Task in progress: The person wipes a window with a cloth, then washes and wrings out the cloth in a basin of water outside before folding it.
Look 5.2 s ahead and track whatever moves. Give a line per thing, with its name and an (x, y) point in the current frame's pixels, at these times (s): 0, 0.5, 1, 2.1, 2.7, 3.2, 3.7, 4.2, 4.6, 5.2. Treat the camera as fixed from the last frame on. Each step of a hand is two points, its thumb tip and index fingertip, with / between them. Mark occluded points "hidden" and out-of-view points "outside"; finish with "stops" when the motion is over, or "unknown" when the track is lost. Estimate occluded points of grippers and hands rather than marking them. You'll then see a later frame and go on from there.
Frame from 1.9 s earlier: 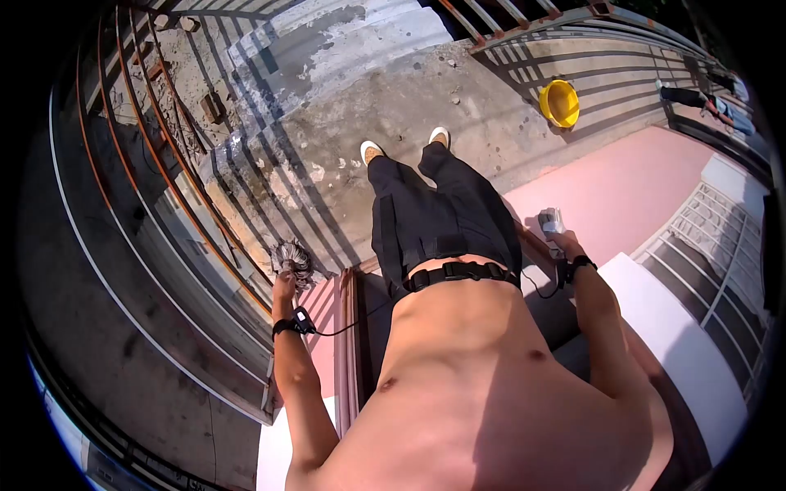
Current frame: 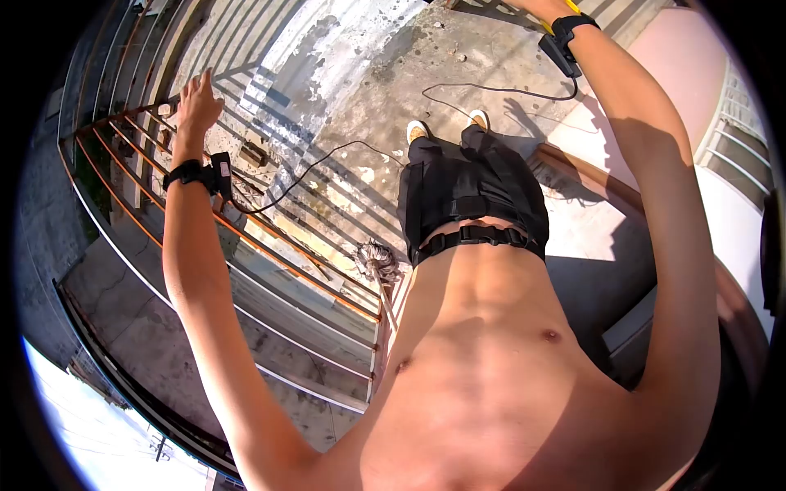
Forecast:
grey cloth: hidden (578, 274) (527, 305) (594, 323) (632, 271) (630, 186) (648, 145) (612, 151) (594, 184) (248, 35)
left hand: (214, 124)/(206, 92) (271, 237)/(268, 233) (381, 64)/(386, 56) (594, 307)/(609, 326) (626, 243)/(645, 269) (618, 148)/(646, 167) (538, 121)/(546, 86) (581, 159)/(613, 131) (561, 159)/(593, 157) (242, 41)/(235, 7)
right hand: (528, 11)/(531, 2) (568, 282)/(576, 283) (516, 310)/(519, 318) (580, 323)/(575, 322) (632, 278)/(620, 273) (630, 184)/(614, 179) (634, 151)/(626, 142) (613, 154)/(603, 164) (609, 198)/(580, 204) (264, 42)/(261, 20)

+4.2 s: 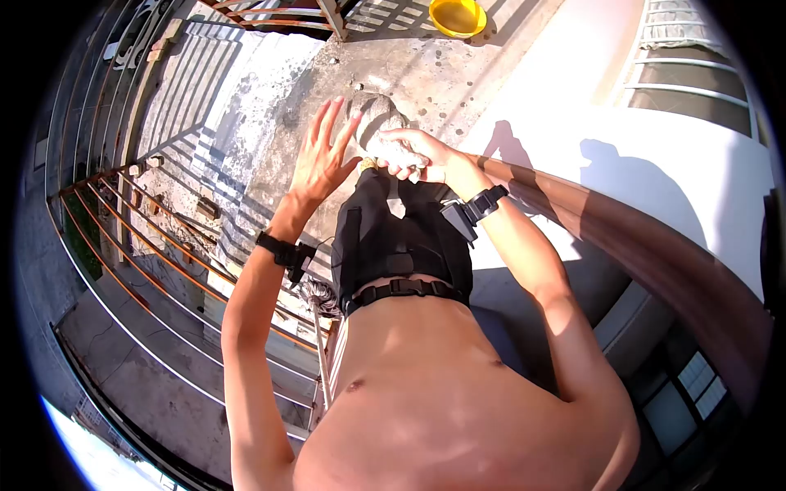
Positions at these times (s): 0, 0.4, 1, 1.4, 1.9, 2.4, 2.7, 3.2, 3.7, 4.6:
grey cloth: (384, 131) (311, 184) (118, 150) (184, 104) (440, 241) (391, 324) (405, 341) (525, 356) (590, 351) (618, 335)
left hand: (357, 157)/(359, 111) (285, 173)/(300, 157) (118, 153)/(105, 138) (154, 243)/(146, 227) (232, 296)/(235, 293) (216, 140)/(220, 132) (336, 163)/(343, 155) (530, 311)/(526, 298) (597, 351)/(592, 353) (625, 328)/(621, 321)
right hand: (384, 135)/(379, 151) (308, 194)/(307, 211) (126, 153)/(123, 138) (195, 105)/(196, 85) (432, 256)/(441, 261) (380, 325)/(380, 333) (395, 341)/(393, 345) (510, 359)/(518, 363) (578, 360)/(577, 356) (622, 343)/(622, 334)

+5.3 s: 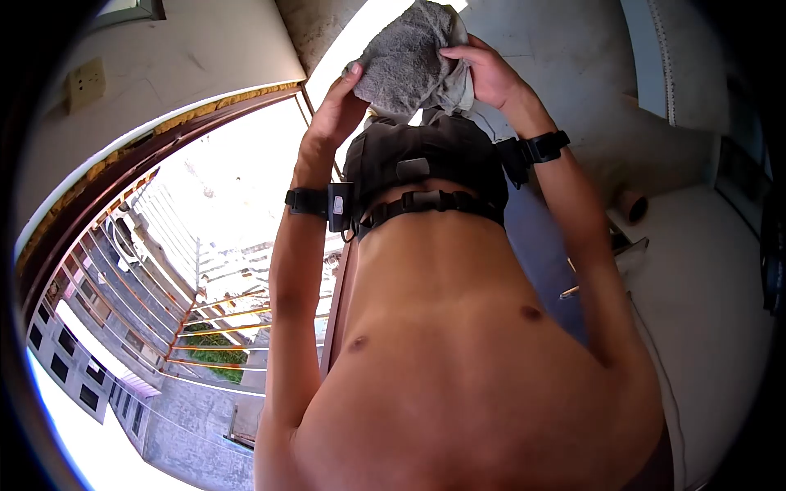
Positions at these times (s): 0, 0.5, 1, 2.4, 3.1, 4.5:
grey cloth: (413, 64) (362, 66) (379, 43) (383, 70) (320, 119) (279, 284)
left hand: (362, 67)/(377, 55) (320, 72)/(313, 44) (338, 42)/(335, 38) (354, 84)/(345, 63) (272, 142)/(272, 127) (270, 319)/(267, 310)
right hand: (444, 49)/(430, 37) (408, 51)/(394, 40) (407, 33)/(389, 23) (426, 61)/(406, 42) (378, 73)/(367, 72) (246, 229)/(244, 234)

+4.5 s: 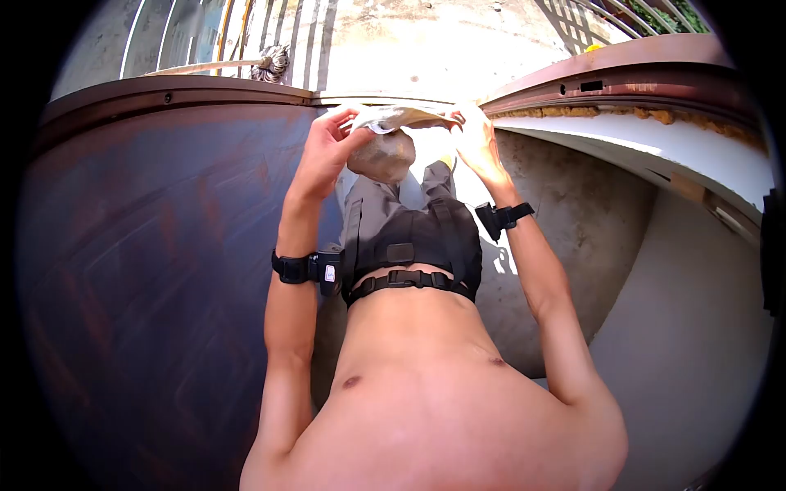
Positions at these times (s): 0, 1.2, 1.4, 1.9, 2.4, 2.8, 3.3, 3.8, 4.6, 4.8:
grey cloth: (391, 137) (269, 140) (293, 131) (295, 126) (288, 129) (273, 134) (328, 162) (327, 168) (344, 172) (352, 174)
left hand: (371, 130)/(374, 115) (201, 116)/(189, 107) (189, 111)/(175, 107) (204, 94)/(210, 86) (203, 109)/(216, 101) (175, 139)/(173, 130) (273, 173)/(255, 151) (268, 163)/(262, 163) (274, 200)/(269, 192) (275, 197)/(272, 190)
right hand: (458, 125)/(453, 115) (315, 146)/(317, 110) (361, 115)/(370, 99) (348, 119)/(354, 112) (311, 168)/(327, 121) (363, 126)/(358, 121) (381, 133)/(385, 135) (397, 158)/(377, 149) (419, 134)/(410, 122) (417, 147)/(408, 135)

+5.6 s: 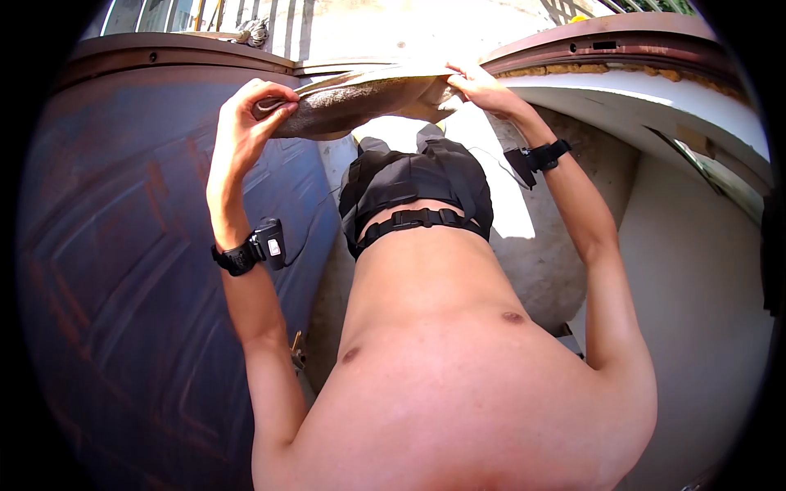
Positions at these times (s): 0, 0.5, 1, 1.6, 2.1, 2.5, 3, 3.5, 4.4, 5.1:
grey cloth: (366, 101) (359, 94) (366, 92) (373, 93) (388, 102) (387, 107) (388, 111) (388, 82) (385, 78) (399, 101)
left hand: (294, 107)/(292, 98) (264, 97)/(273, 91) (263, 116)/(270, 118) (362, 94)/(345, 68) (382, 94)/(380, 100) (381, 106)/(386, 92) (382, 111)/(394, 97) (337, 122)/(322, 96) (293, 121)/(291, 114) (302, 119)/(296, 118)
right hand: (446, 77)/(442, 67) (450, 94)/(446, 81) (448, 73)/(452, 64) (419, 83)/(415, 73) (421, 89)/(424, 76) (409, 88)/(409, 79) (412, 89)/(405, 91) (463, 48)/(459, 43) (475, 38)/(474, 36) (495, 84)/(494, 80)

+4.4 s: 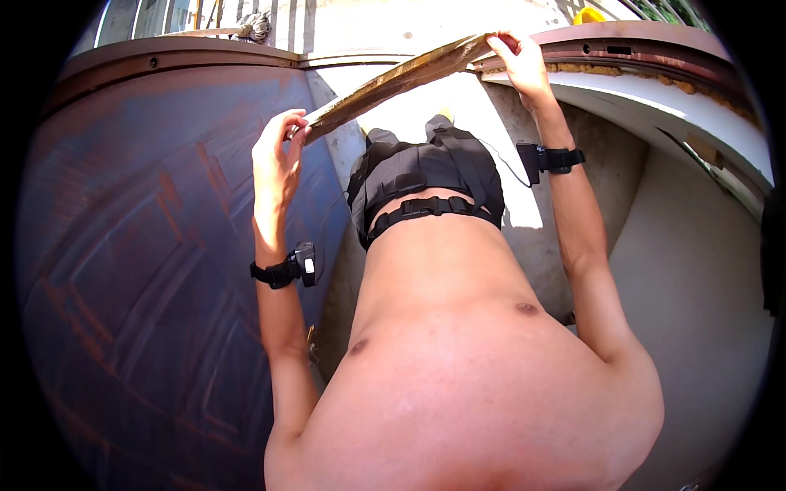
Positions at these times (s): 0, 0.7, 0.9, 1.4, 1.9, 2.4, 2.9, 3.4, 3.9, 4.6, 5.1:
grey cloth: (395, 82) (410, 102) (405, 98) (414, 88) (384, 135) (328, 222) (295, 256) (246, 233) (248, 240) (246, 306) (224, 332)
left hand: (306, 127)/(303, 120) (313, 120)/(307, 118) (311, 122)/(306, 118) (309, 119)/(308, 113) (307, 196)/(295, 187) (323, 240)/(318, 235) (292, 259)/(287, 255) (244, 239)/(242, 241) (264, 252)/(255, 246) (257, 309)/(254, 307) (232, 343)/(232, 340)
right hand: (487, 39)/(486, 35) (506, 85)/(505, 81) (503, 76)/(500, 72) (512, 70)/(510, 65) (479, 73)/(475, 66) (330, 204)/(333, 193) (297, 252)/(289, 245) (247, 229)/(239, 235) (235, 233)/(228, 238) (229, 301)/(227, 305) (209, 322)/(208, 326)

